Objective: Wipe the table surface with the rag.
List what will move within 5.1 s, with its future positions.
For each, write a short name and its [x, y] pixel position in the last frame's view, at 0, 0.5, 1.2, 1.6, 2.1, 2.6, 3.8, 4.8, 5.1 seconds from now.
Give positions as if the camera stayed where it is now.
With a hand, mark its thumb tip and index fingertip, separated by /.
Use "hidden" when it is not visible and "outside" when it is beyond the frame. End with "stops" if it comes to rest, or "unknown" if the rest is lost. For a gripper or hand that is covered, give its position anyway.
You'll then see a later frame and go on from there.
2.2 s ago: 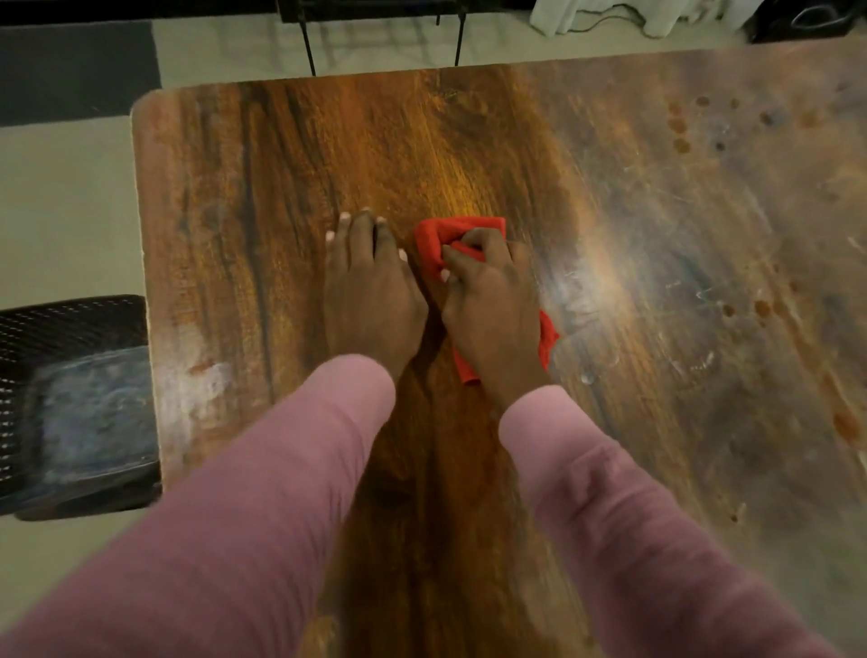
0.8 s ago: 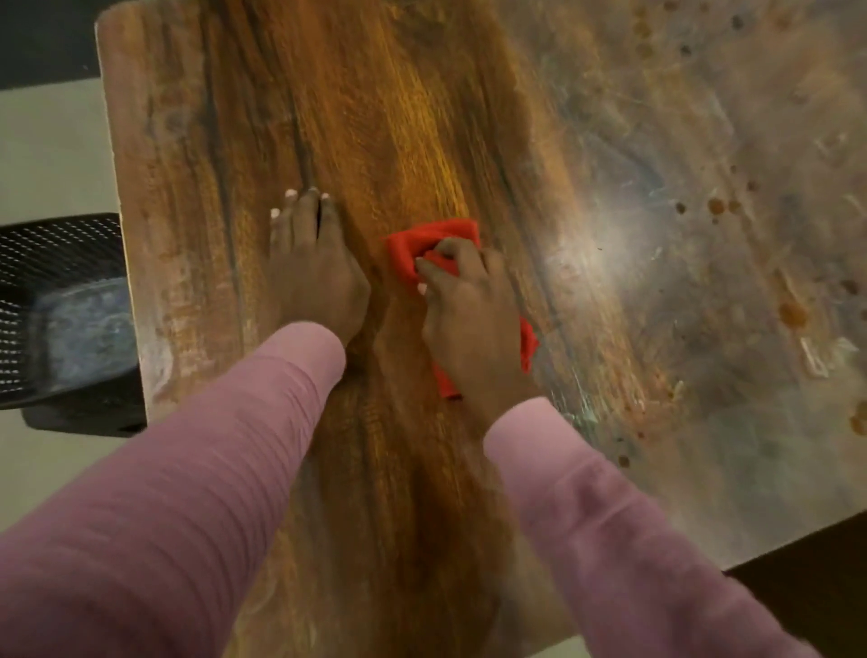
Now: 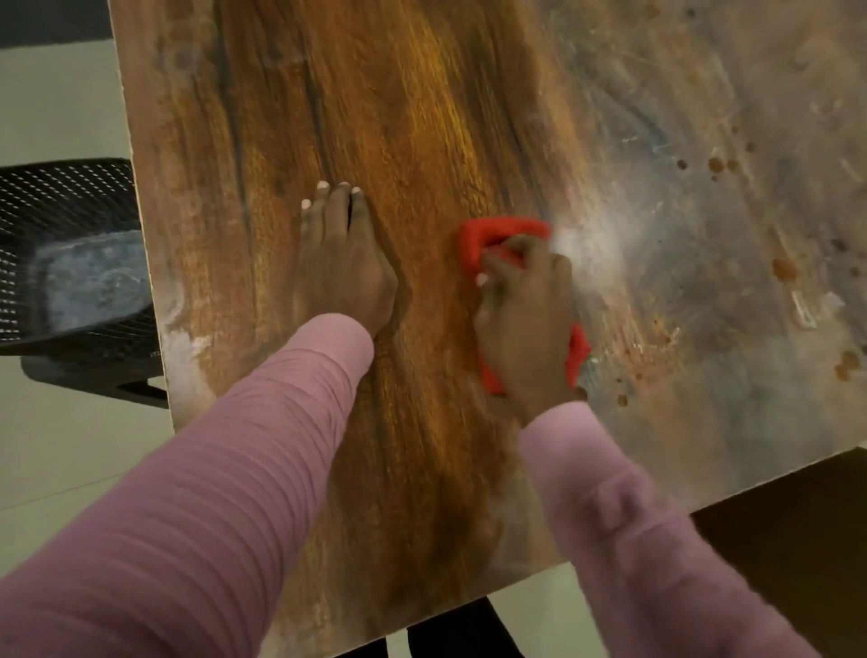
red cloth rag: [507, 261] [517, 308] [525, 380] [481, 475] [457, 571] [440, 583] [611, 496] [637, 376] [694, 332]
left hand: [360, 232]/[345, 185] [361, 235]/[347, 184] [421, 323]/[408, 269] [428, 324]/[414, 269] [463, 373]/[459, 314] [468, 377]/[460, 315] [474, 378]/[473, 320] [539, 348]/[530, 299] [528, 309]/[517, 263]
right hand: [496, 274]/[485, 256] [505, 324]/[496, 299] [530, 405]/[519, 380] [469, 516]/[460, 480] [451, 615]/[435, 574] [425, 635]/[412, 595] [595, 510]/[592, 475] [634, 404]/[613, 373] [686, 359]/[675, 325]

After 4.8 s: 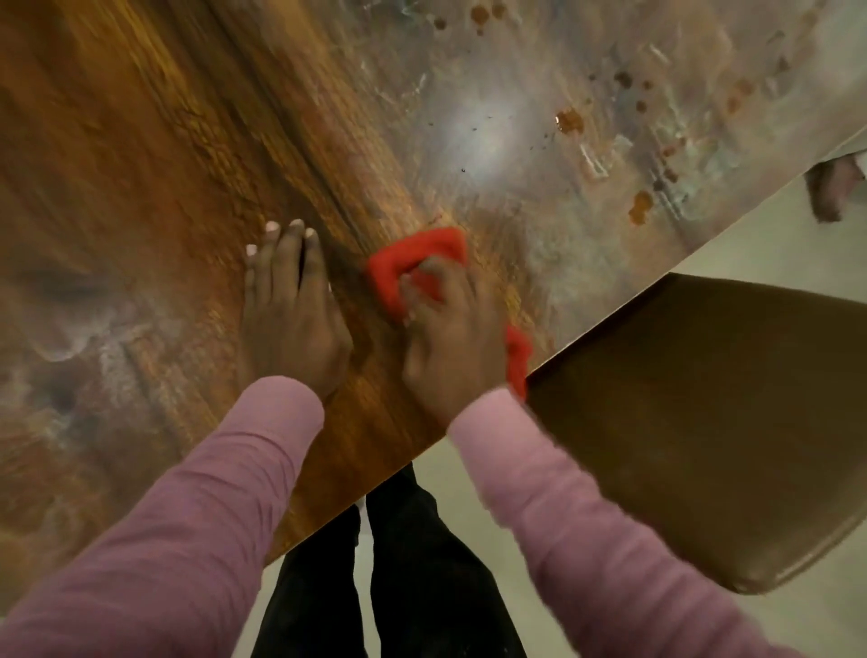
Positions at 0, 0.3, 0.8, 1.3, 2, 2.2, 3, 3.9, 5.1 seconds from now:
red cloth rag: [424, 279] [481, 216] [390, 255] [371, 222] [423, 89] [326, 142] outside outside outside
left hand: [315, 279]/[297, 228] [287, 241]/[263, 191] [278, 198]/[247, 148] [279, 198]/[247, 150] [287, 194]/[255, 150] [290, 195]/[256, 150] [172, 23]/outside [170, 9]/outside outside
right hand: [421, 309]/[406, 282] [477, 246]/[465, 213] [395, 284]/[378, 267] [373, 251]/[358, 237] [417, 112]/[403, 92] [331, 175]/[309, 153] [381, 17]/outside outside outside

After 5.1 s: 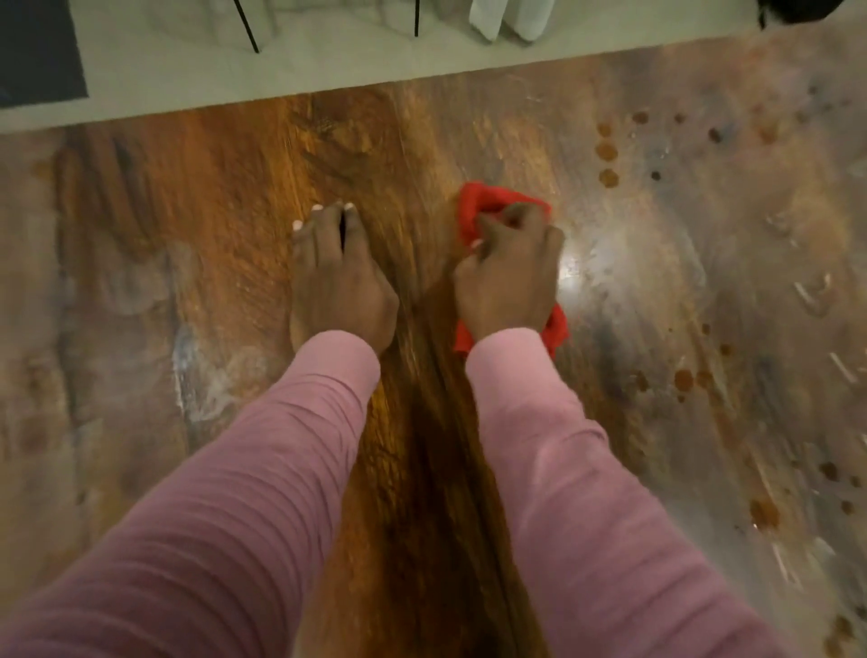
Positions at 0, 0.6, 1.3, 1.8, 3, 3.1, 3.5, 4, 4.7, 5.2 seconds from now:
red cloth rag: [500, 229] [427, 212] [528, 122] [502, 120] [392, 105] [382, 104] [493, 78] [460, 97] [565, 93] [556, 140]
left hand: [357, 254]/[337, 203] [360, 257]/[340, 206] [362, 249]/[341, 206] [344, 188]/[329, 152] [337, 169]/[313, 124] [337, 173]/[313, 128] [342, 166]/[319, 119] [458, 143]/[430, 94] [459, 157]/[434, 105] [454, 161]/[435, 109]
right hand: [484, 248]/[473, 226] [428, 229]/[408, 214] [530, 133]/[519, 122] [500, 128]/[488, 111] unknown

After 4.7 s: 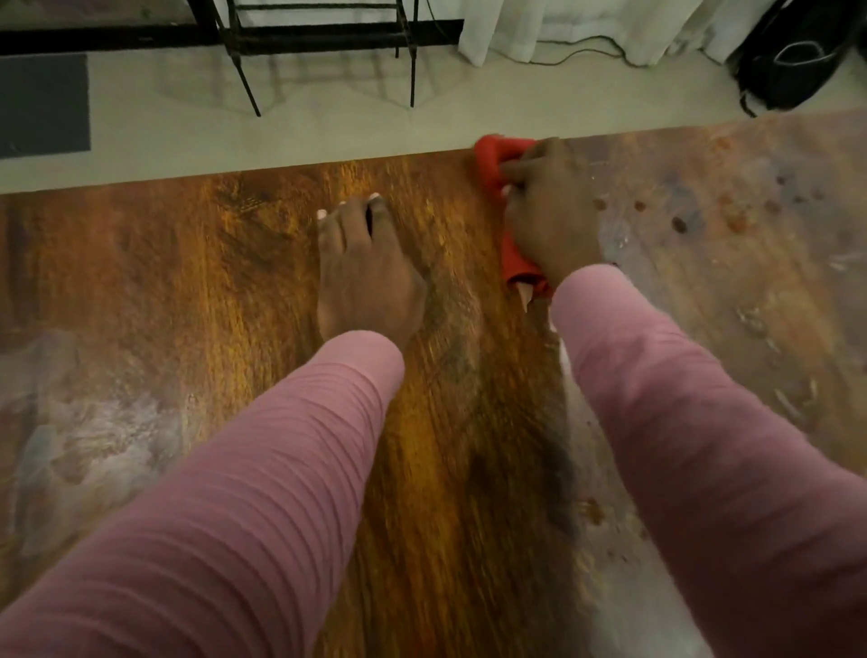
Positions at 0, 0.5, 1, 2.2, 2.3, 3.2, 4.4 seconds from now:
red cloth rag: [515, 179] [503, 227] [535, 230] [556, 396] [632, 370] [680, 455] outside
left hand: [391, 244]/[369, 189] [388, 247]/[370, 192] [396, 246]/[382, 189] [467, 362]/[448, 297] [464, 361]/[450, 300] [504, 510]/[481, 430] outside/[524, 607]
right hand: [512, 182]/[499, 162] [500, 231]/[485, 209] [530, 235]/[523, 208] [563, 417]/[540, 385] [629, 385]/[607, 350] [682, 477]/[660, 437] outside/[623, 657]

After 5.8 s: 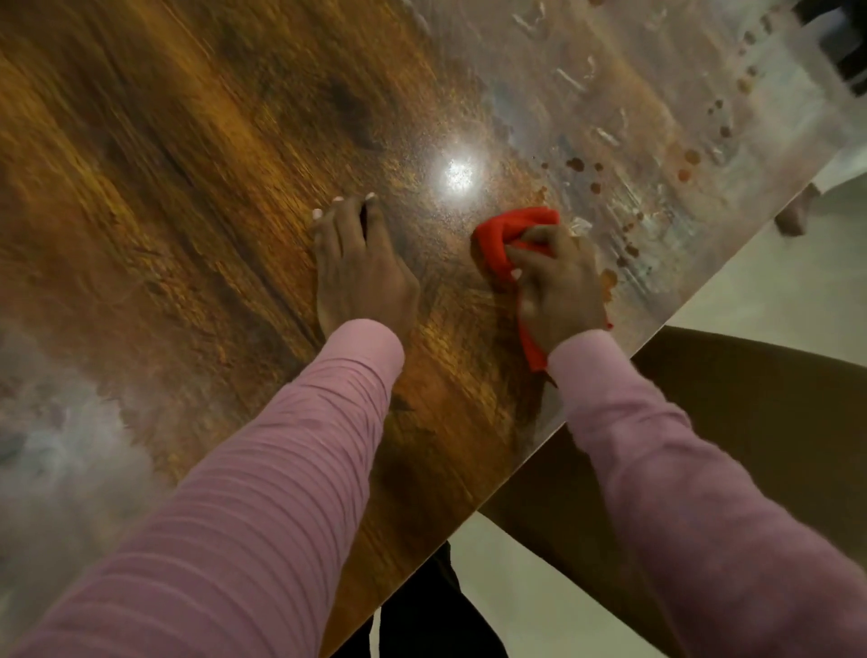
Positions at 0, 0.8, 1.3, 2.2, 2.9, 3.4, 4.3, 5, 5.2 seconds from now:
red cloth rag: [522, 252] [562, 376] [586, 380] [633, 301] [587, 258] [548, 214] [519, 139] [531, 56] [514, 56]
left hand: [379, 245]/[363, 193] [507, 299]/[521, 247] [519, 300]/[521, 252] [503, 281]/[498, 241] [471, 222]/[445, 183] [479, 220]/[444, 186] [480, 218]/[446, 187] [399, 81]/[371, 40] [398, 84]/[371, 39]
right hand: [527, 275]/[510, 254] [538, 378]/[553, 356] [560, 382]/[577, 361] [628, 318]/[625, 286] [588, 281]/[569, 252] [554, 236]/[530, 222] [516, 157]/[496, 147] [532, 65]/[515, 48] [514, 66]/[495, 52]

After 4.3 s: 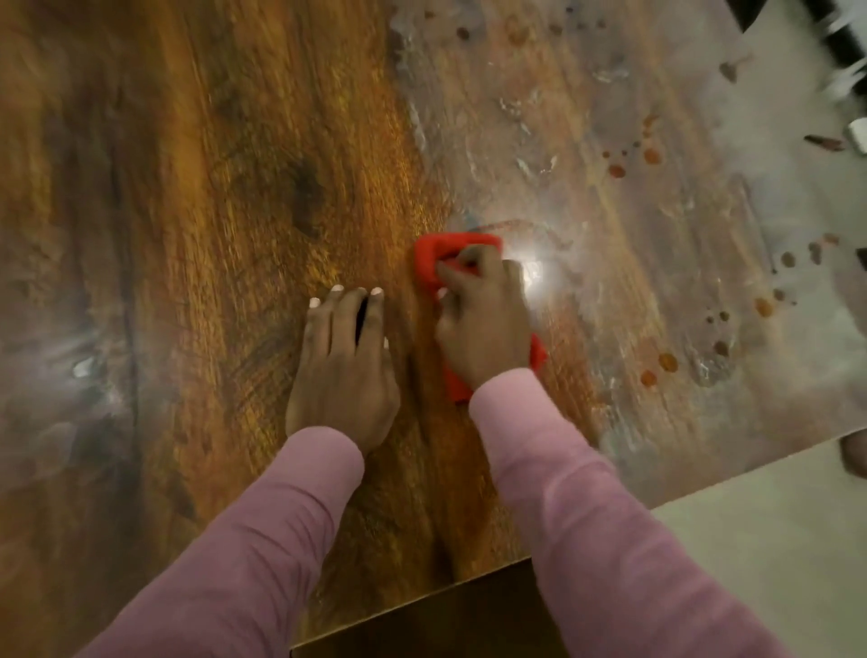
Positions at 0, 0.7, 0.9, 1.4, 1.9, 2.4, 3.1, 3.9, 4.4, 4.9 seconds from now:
red cloth rag: [462, 277] [515, 202] [496, 197] [496, 163] [447, 147] [425, 115] [448, 61] [481, 17] outside outside
left hand: [377, 341]/[367, 296] [364, 184]/[357, 142] [364, 186]/[358, 141] [369, 182]/[363, 142] [347, 86]/[337, 43] [366, 89]/[353, 56] [355, 97]/[345, 52] [346, 32]/outside stops
right hand: [451, 293]/[437, 275] [511, 211]/[504, 190] [491, 206]/[481, 188] [483, 171]/[475, 155] [439, 151]/[426, 137] [419, 121]/[409, 109] [444, 64]/[433, 56] [475, 17]/[473, 3] outside outside

